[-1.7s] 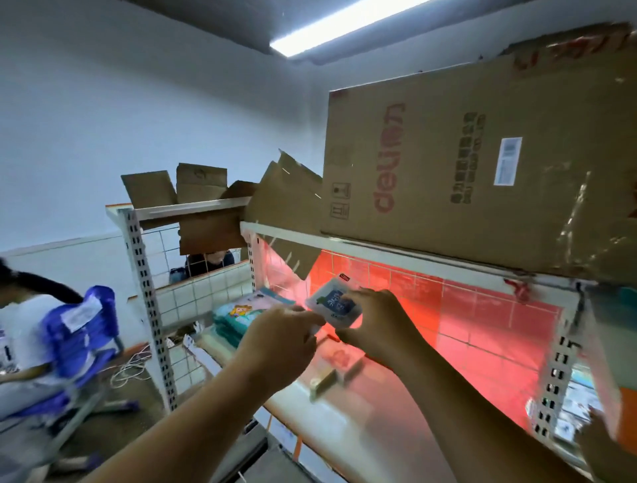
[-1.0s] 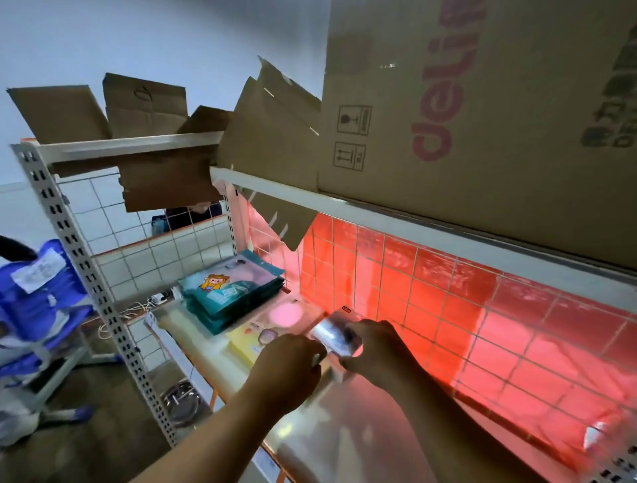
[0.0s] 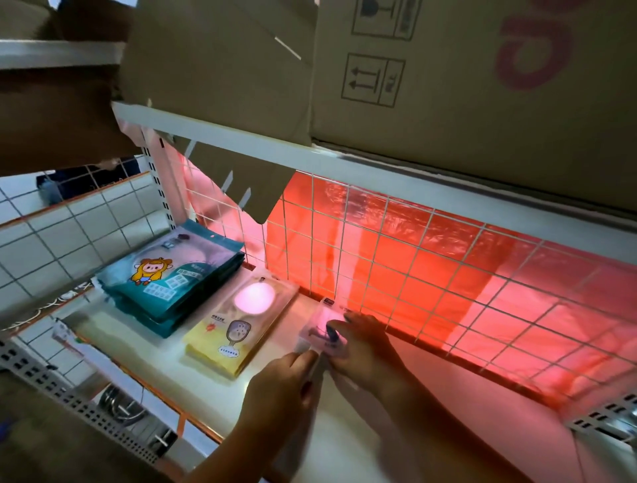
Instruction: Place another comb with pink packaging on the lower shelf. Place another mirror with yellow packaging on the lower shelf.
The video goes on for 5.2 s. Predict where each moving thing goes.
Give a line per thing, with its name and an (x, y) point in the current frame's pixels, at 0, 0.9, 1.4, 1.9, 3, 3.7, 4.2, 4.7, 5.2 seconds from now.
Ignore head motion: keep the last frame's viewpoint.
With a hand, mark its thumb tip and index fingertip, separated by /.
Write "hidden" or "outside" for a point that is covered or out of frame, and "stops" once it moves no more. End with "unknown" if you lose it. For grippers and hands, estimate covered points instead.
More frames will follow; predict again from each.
left hand: (316, 390)/(318, 362) (315, 389)/(318, 356) (314, 397)/(318, 356) (323, 367)/(318, 331) outside unknown
right hand: (321, 355)/(332, 334) (321, 356)/(329, 329) (321, 358)/(326, 324) (317, 350)/(328, 313) outside unknown

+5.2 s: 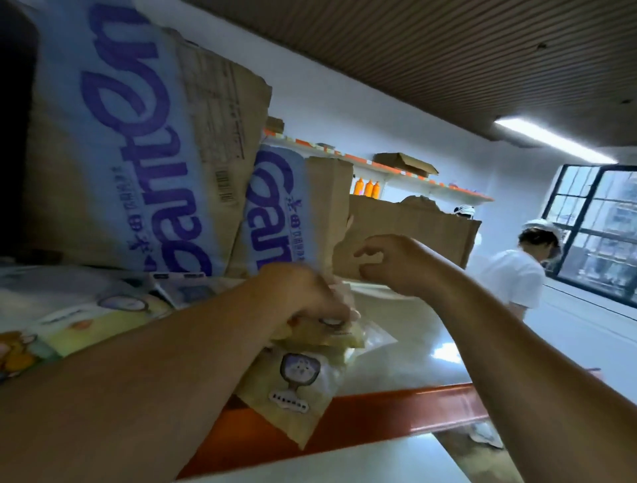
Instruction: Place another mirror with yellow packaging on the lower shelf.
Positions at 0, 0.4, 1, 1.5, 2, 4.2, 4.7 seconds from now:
white mirror in yellow packaging: (324, 324) (313, 294) (327, 231) (323, 229) (331, 227) (298, 225) outside
left hand: (364, 318)/(329, 298) (314, 306)/(323, 290) (324, 204)/(322, 212) (319, 233)/(321, 202) (324, 225)/(326, 189) unknown
right hand: (360, 269)/(354, 259) (329, 281)/(320, 266) (373, 217)/(365, 213) (341, 260)/(350, 195) (368, 220)/(383, 183) (346, 239)/(335, 190) outside

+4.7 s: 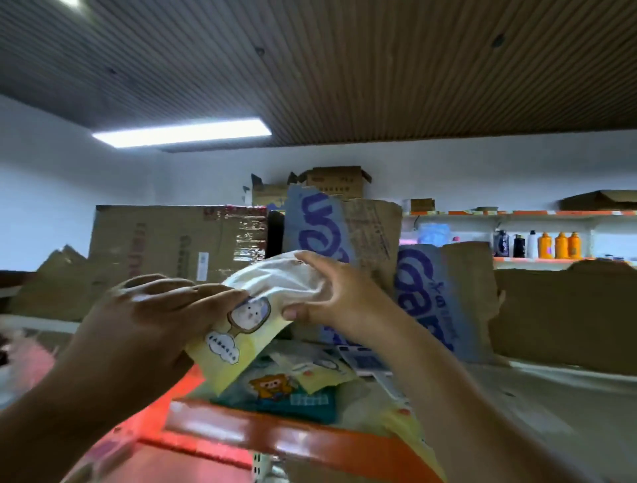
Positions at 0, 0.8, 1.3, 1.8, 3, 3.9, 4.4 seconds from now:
white mirror in yellow packaging: (259, 309) outside outside (20, 424) (38, 456) (30, 452) (33, 444)
right hand: (281, 311)/(292, 248) outside outside/(34, 380) (28, 428)/(47, 398) (48, 448)/(69, 428) (51, 438)/(68, 424) (46, 444)/(57, 437)

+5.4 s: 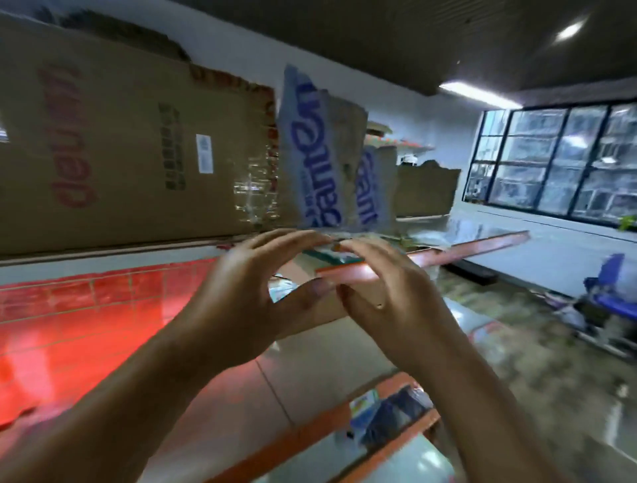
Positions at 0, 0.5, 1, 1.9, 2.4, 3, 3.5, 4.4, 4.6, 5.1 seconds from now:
green mirror in yellow packaging: hidden hidden (426, 239) (426, 239) (419, 244) (406, 244) (407, 242) (406, 219) (422, 214) (419, 206)
left hand: (327, 282)/(330, 241) (582, 283)/(566, 237) (463, 197)/(459, 186) (436, 200)/(431, 199) (449, 239)/(412, 233) (412, 230)/(409, 229) (418, 229)/(414, 224) (427, 221)/(436, 198) (429, 222)/(433, 197) (412, 207)/(421, 193)
right hand: (341, 290)/(335, 243) (589, 306)/(584, 258) (515, 227)/(511, 199) (458, 189)/(444, 185) (439, 212)/(431, 211) (418, 230)/(400, 222) (416, 229)/(411, 225) (420, 208)/(414, 210) (419, 210)/(418, 210) (418, 193)/(416, 194)

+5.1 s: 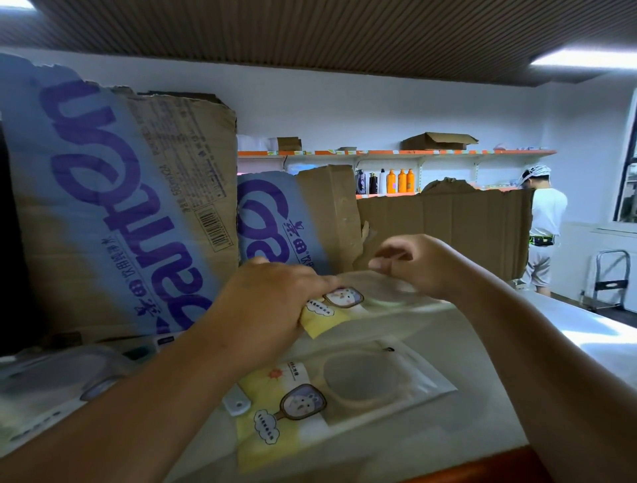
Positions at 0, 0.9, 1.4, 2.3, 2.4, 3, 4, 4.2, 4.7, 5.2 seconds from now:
green mirror in yellow packaging: (360, 297) (360, 280) (314, 264) hidden hidden hidden outside outside outside outside
left hand: (323, 306)/(350, 270) (325, 304)/(343, 263) (280, 351)/(306, 269) unknown
right hand: (365, 264)/(369, 262) (369, 288)/(362, 244) (327, 272)/(324, 218) unknown

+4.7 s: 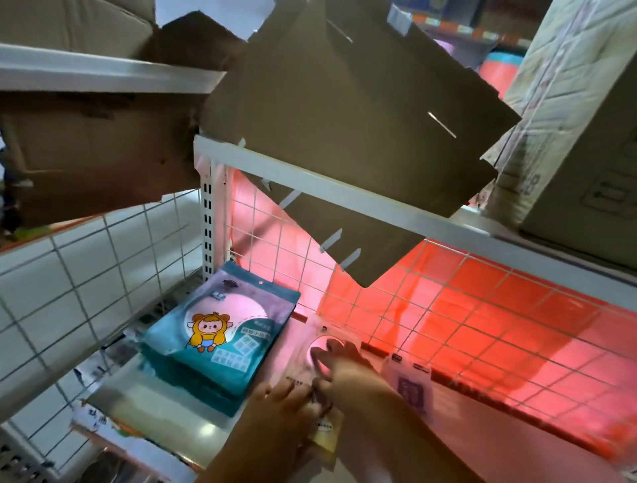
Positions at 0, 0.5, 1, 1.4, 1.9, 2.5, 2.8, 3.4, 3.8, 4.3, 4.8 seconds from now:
left hand: (325, 461)/(320, 418) (324, 446)/(320, 420) (327, 455)/(325, 427) (316, 449)/(316, 400) (308, 452)/(309, 403) (308, 448)/(311, 400) (366, 450)/(372, 397) unknown
right hand: (314, 378)/(312, 357) (312, 380)/(311, 353) (313, 381)/(318, 351) (322, 409)/(311, 391) (324, 418)/(334, 388) (319, 420)/(329, 389) (366, 426)/(384, 388) unknown

